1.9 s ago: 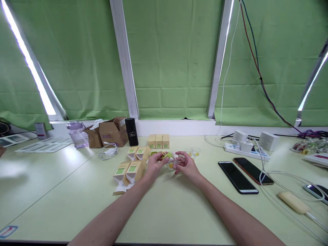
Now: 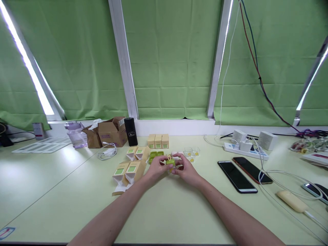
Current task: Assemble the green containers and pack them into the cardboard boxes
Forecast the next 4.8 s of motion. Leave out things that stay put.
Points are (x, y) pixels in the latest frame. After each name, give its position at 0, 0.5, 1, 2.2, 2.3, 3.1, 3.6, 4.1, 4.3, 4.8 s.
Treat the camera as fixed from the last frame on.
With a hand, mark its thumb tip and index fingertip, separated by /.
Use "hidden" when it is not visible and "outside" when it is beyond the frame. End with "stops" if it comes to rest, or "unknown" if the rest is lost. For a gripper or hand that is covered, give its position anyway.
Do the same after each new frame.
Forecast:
green lid with gold ring: (171, 162) (172, 164) (172, 165) (172, 167) (172, 167) (179, 156) (177, 156) (175, 158) (174, 160) (172, 165)
clear container base: (171, 167) (172, 169) (172, 171) (172, 172) (172, 172) (180, 157) (180, 157) (178, 161) (176, 163) (172, 171)
left hand: (175, 166)/(172, 162) (174, 169)/(172, 160) (173, 168)/(173, 159) (169, 164)/(171, 162) (168, 163)/(170, 162) (166, 157)/(166, 160) (170, 159)/(169, 159) (165, 158)/(166, 155) (159, 152)/(161, 149) (142, 168)/(138, 165)
right hand: (171, 172)/(173, 158) (172, 173)/(173, 162) (173, 176)/(172, 159) (173, 173)/(172, 162) (172, 174)/(172, 163) (184, 154)/(181, 150) (177, 160)/(183, 149) (175, 164)/(177, 151) (175, 163)/(174, 156) (174, 172)/(173, 163)

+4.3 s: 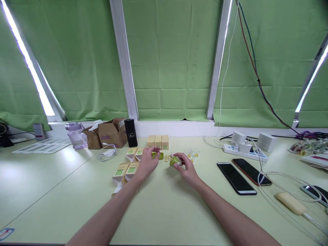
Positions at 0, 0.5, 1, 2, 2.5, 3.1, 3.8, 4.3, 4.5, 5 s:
green lid with gold ring: (174, 161) (172, 167) (172, 169) (173, 169) (173, 169) (173, 169) (173, 169) (173, 169) (173, 169) hidden
clear container base: (176, 164) (172, 172) (172, 174) (172, 175) (172, 175) (172, 175) (172, 175) (172, 175) hidden hidden
small cardboard box with green label: (132, 172) (132, 172) (140, 173) (165, 146) (182, 149) (171, 162) (159, 148) (167, 156) (168, 157) (171, 155)
left hand: (159, 153)/(161, 151) (142, 169)/(138, 166) (144, 177)/(138, 169) (163, 155)/(165, 146) (174, 162)/(176, 150) (163, 160)/(166, 153) (163, 155)/(160, 147) stops
right hand: (174, 165)/(174, 157) (173, 174)/(173, 164) (173, 177)/(172, 164) (174, 160)/(174, 154) (179, 156)/(180, 150) (179, 165)/(173, 154) (180, 162)/(178, 150) (181, 164)/(175, 152) (179, 165)/(173, 154) (180, 161)/(174, 153)

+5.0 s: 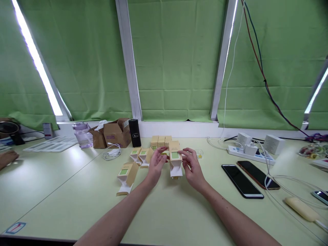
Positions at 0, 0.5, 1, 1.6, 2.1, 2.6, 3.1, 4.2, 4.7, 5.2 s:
left hand: (167, 155)/(166, 148) (174, 164)/(172, 152) (174, 163)/(172, 153) (173, 162)/(171, 153) (174, 162)/(172, 154) (174, 163)/(172, 154) (180, 175)/(174, 149) (174, 164)/(170, 151) stops

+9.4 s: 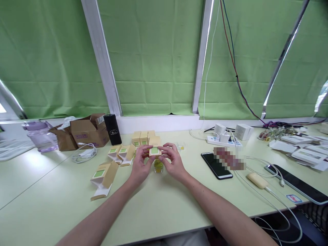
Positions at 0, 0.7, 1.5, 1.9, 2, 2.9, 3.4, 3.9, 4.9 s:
green lid with gold ring: (158, 165) (158, 165) (158, 165) (158, 165) (158, 164) (167, 158) (167, 158) (167, 158) (169, 144)
clear container base: (158, 169) (158, 169) (158, 169) (158, 169) (158, 170) (166, 162) (166, 163) (166, 162) (165, 146)
small cardboard box with green label: (155, 150) (157, 143) (148, 144) (145, 144) (145, 145) (158, 162) stops
left hand: (154, 155)/(152, 147) (157, 157)/(155, 144) (152, 152)/(146, 145) (147, 151)/(142, 145) (147, 151)/(142, 146) (152, 168)/(154, 158) (152, 158)/(151, 158) (151, 155)/(153, 151) (148, 162)/(154, 151)
right hand: (160, 157)/(158, 148) (160, 158)/(157, 147) (159, 168)/(152, 152) (159, 165)/(154, 153) (159, 168)/(155, 156) (170, 161)/(169, 159) (171, 161)/(169, 159) (171, 162)/(168, 157) (169, 150)/(170, 142)

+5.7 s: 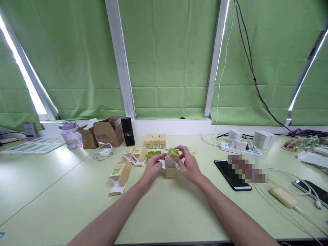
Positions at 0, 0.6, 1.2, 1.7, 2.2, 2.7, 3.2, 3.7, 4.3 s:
green lid with gold ring: (174, 152) (172, 159) (171, 163) (170, 165) stops
clear container base: (172, 155) (172, 164) (171, 167) hidden hidden hidden hidden hidden hidden
right hand: (176, 159)/(176, 150) (175, 165)/(173, 158) (173, 166)/(171, 163) (173, 163)/(171, 165) (172, 163)/(171, 165) (173, 164)/(170, 165) (176, 161)/(173, 163) (181, 157)/(177, 157) (183, 157)/(179, 156)

